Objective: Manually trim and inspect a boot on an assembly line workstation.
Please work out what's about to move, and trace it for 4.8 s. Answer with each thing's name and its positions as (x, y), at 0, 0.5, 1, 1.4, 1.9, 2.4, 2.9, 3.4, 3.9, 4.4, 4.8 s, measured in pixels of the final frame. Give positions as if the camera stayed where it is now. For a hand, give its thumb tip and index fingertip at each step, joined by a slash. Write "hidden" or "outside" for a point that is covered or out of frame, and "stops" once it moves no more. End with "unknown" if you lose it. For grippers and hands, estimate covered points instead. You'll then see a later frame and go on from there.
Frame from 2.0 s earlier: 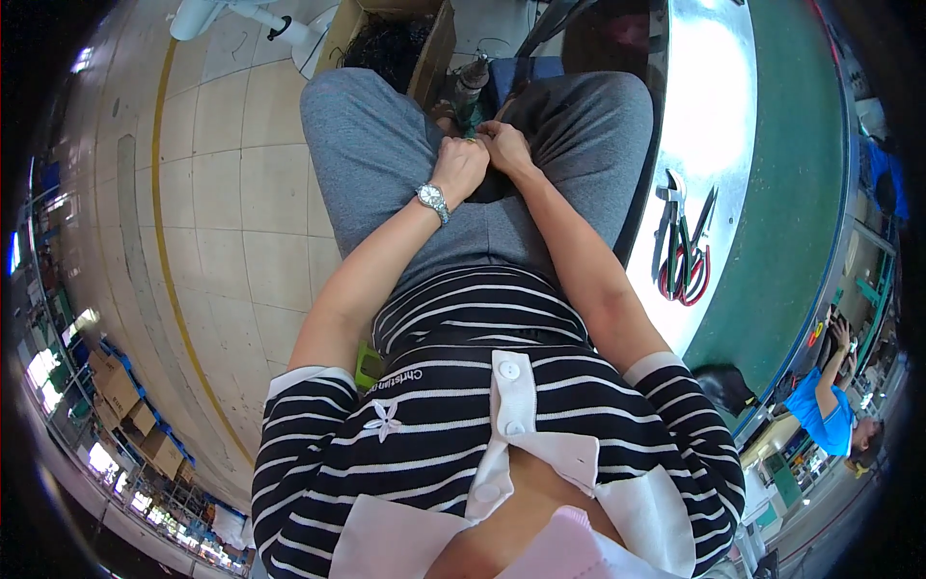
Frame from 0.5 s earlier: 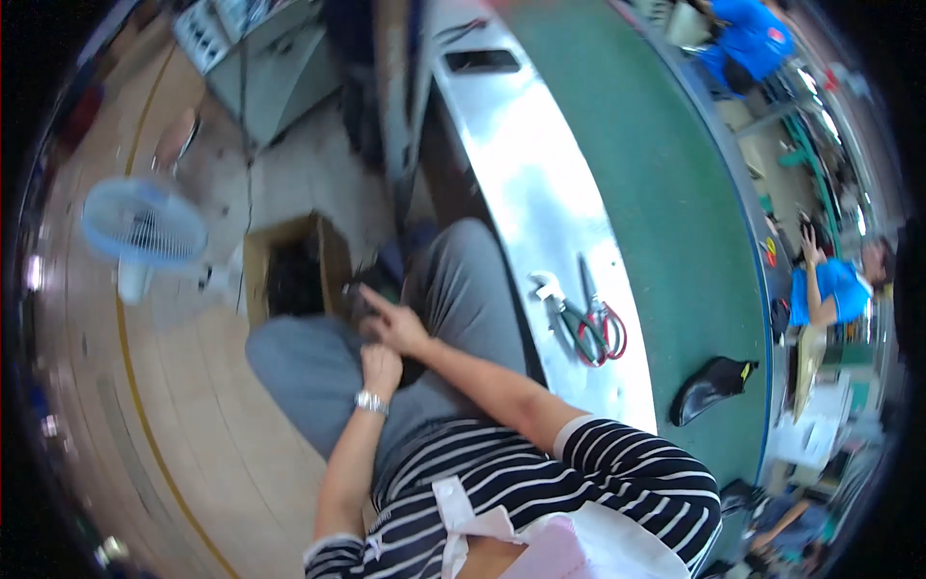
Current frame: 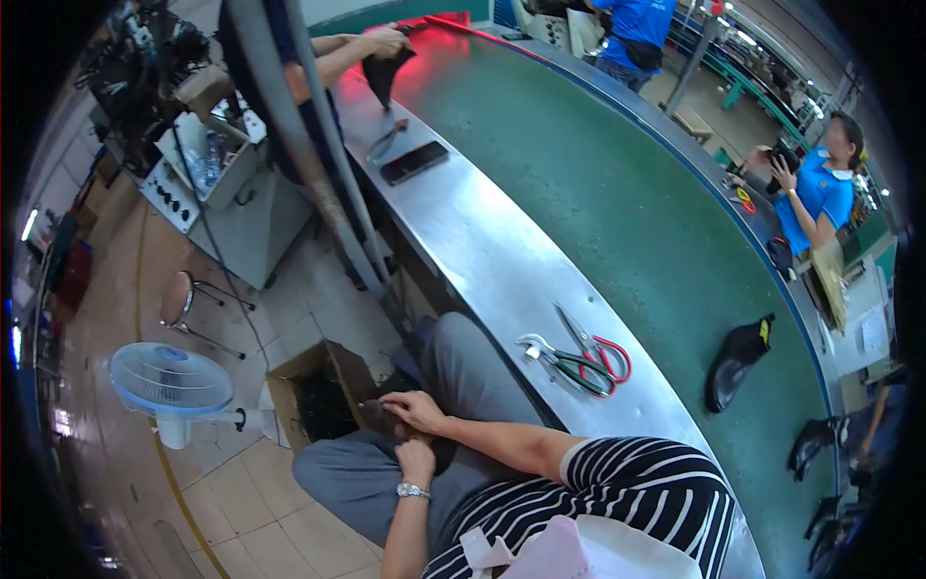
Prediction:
left hand: (421, 445)/(421, 448) (425, 445)/(424, 448) (413, 439)/(407, 435) stops
right hand: (384, 409)/(378, 399) (392, 413)/(394, 410) (412, 438)/(418, 434) (407, 431)/(412, 428) (411, 431)/(416, 426) (409, 423)/(414, 420) (412, 437)/(410, 433) stops

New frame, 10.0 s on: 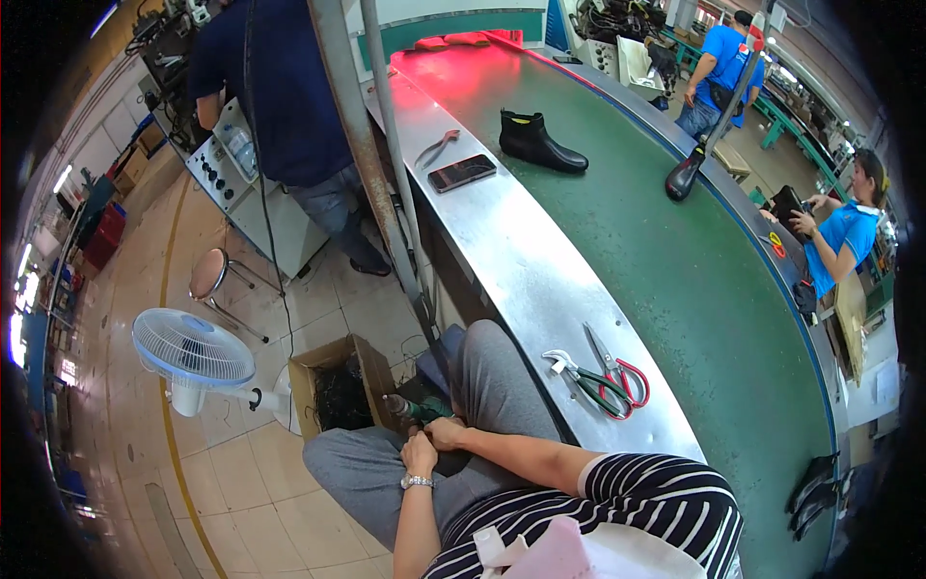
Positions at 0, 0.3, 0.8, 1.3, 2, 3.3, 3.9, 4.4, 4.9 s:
black ankle boot with white insole: (537, 145) (537, 145) (537, 145) (537, 145) (537, 145) (530, 148) (562, 227) (435, 401) (361, 438)
left hand: (425, 440)/(424, 438) (426, 439)/(424, 438) (422, 440)/(419, 436) (429, 440)/(424, 436) (358, 419)/(355, 409) (318, 375)/(310, 361) (501, 352)/(468, 284) (465, 447)/(408, 388) (379, 481)/(367, 462)
right hand: (427, 440)/(426, 436) (429, 438)/(431, 436) (420, 434)/(425, 434) (427, 428)/(431, 421) (421, 438)/(401, 438) (542, 141)/(545, 129) (601, 191)/(600, 187) (441, 348)/(422, 322) (575, 374)/(581, 345)

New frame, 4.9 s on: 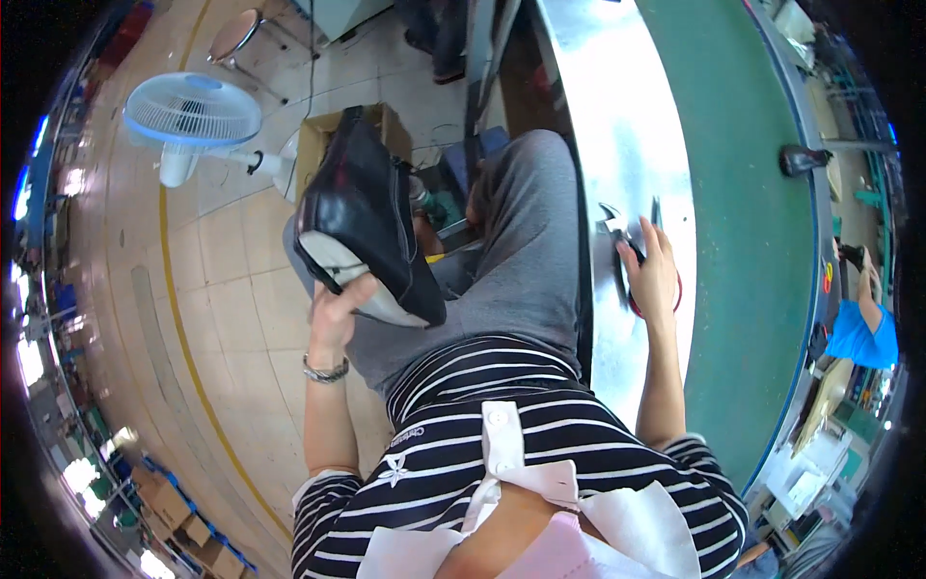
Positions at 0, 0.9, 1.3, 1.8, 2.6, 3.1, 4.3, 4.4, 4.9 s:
black ankle boot with white insole: (365, 224) (411, 248) (412, 246) (411, 240) (413, 242) (414, 238) (420, 247) (427, 249) (429, 220)
green-handled lasting pliers: (625, 243) (538, 190) (501, 196) (430, 188) (447, 186) (429, 147) (376, 126) (390, 154) (634, 168)
thin black tie cord: (336, 271) (408, 204) (414, 207) (418, 210) (414, 216) (419, 206) (416, 197) (419, 195) (439, 272)
left hand: (369, 284)/(361, 255) (401, 218)/(390, 182) (422, 162)/(424, 142) (398, 168)/(408, 143) (397, 180)/(405, 144) (400, 161)/(407, 138) (373, 210)/(363, 168) (400, 236)/(385, 195) (447, 312)/(402, 216)
right hand: (626, 246)/(646, 221) (560, 209)/(534, 186) (509, 210)/(499, 175) (445, 212)/(443, 168) (473, 216)/(456, 155) (476, 186)/(443, 111) (426, 158)/(385, 78) (430, 165)/(385, 98) (624, 179)/(644, 134)

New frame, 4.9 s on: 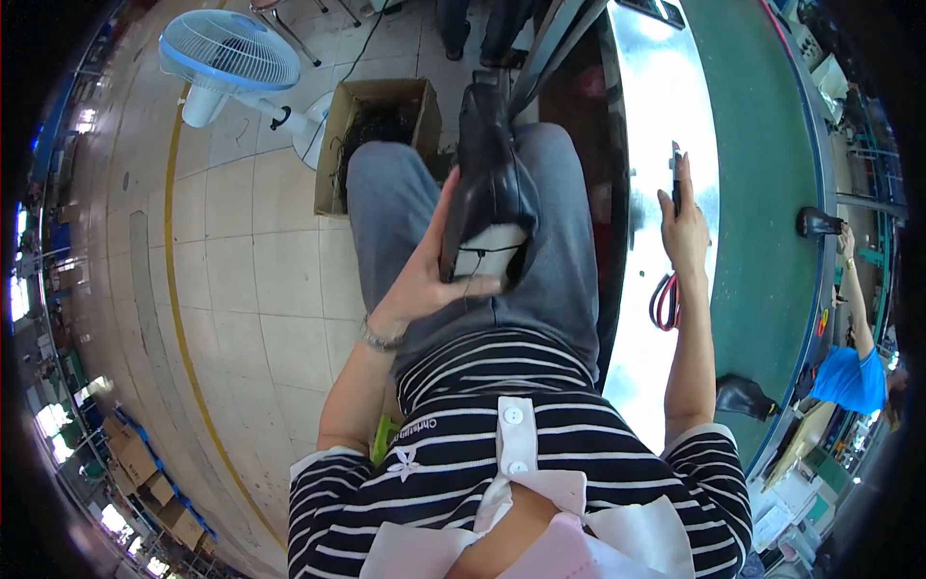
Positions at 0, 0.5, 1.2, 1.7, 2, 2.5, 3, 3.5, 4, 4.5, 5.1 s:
black ankle boot with white insole: (489, 195) (490, 229) (431, 236) (477, 220) (476, 226) (479, 231) (479, 231) (470, 232) (570, 199) (571, 132) (565, 146)
green-handled lasting pliers: (677, 185) (660, 207) (654, 213) (654, 213) (654, 213) (654, 213) (654, 213) (654, 213) (665, 203) (653, 213) (632, 174)
red-handled scissors: (668, 289) (668, 289) (680, 283) (606, 278) (532, 266) (604, 291) (688, 297) stops
thin black tie cord: (486, 250) (457, 218) (419, 176) (470, 165) (467, 164) (475, 157) (276, 64) hidden hidden hidden hidden
left hand: (490, 291)/(455, 188) (490, 309)/(471, 221) (411, 233)/(424, 226) (472, 225)/(459, 200) (461, 227)/(441, 198) (465, 163)/(451, 141) (306, 66)/(299, 50) (457, 251)/(424, 272) (590, 213)/(602, 161) (584, 84)/(560, 91) (566, 180)/(576, 104)
right hand: (662, 194)/(687, 156) (655, 212)/(671, 190) (675, 298)/(691, 300) (672, 318)/(594, 321) (565, 258)/(543, 310) (587, 297)/(589, 306) (681, 312)/(698, 309) (668, 229)/(689, 215) (661, 203)/(663, 195) (653, 213)/(649, 176) (618, 180)/(617, 133)

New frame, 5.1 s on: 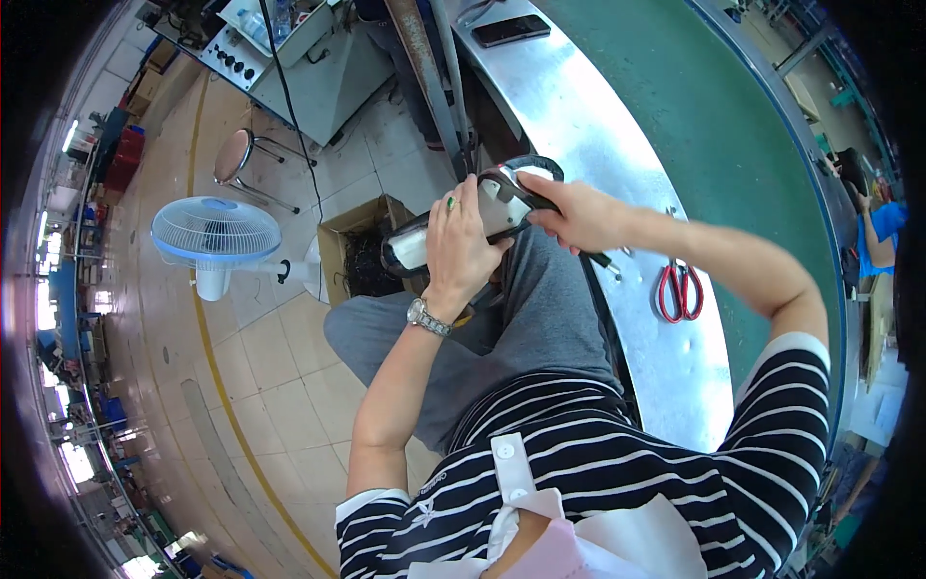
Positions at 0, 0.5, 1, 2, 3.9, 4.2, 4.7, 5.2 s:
black ankle boot with white insole: (472, 219) (476, 221) (467, 220) (465, 219) (462, 210) (447, 215) (450, 193) (460, 197)
green-handled lasting pliers: (541, 206) (550, 208) (531, 167) (532, 178) (485, 191) (491, 176) (504, 173) (521, 176)
left hand: (501, 240)/(470, 176) (505, 247)/(484, 195) (501, 238)/(480, 192) (502, 227)/(481, 185) (468, 230)/(454, 191) (468, 215)/(451, 195) (488, 196)/(478, 195) (491, 196)/(478, 194)
right hand: (534, 218)/(517, 177) (567, 222)/(532, 182) (534, 204)/(515, 166) (532, 179)/(524, 145) (515, 206)/(483, 165) (519, 192)/(487, 151) (505, 156)/(483, 112) (520, 166)/(490, 126)

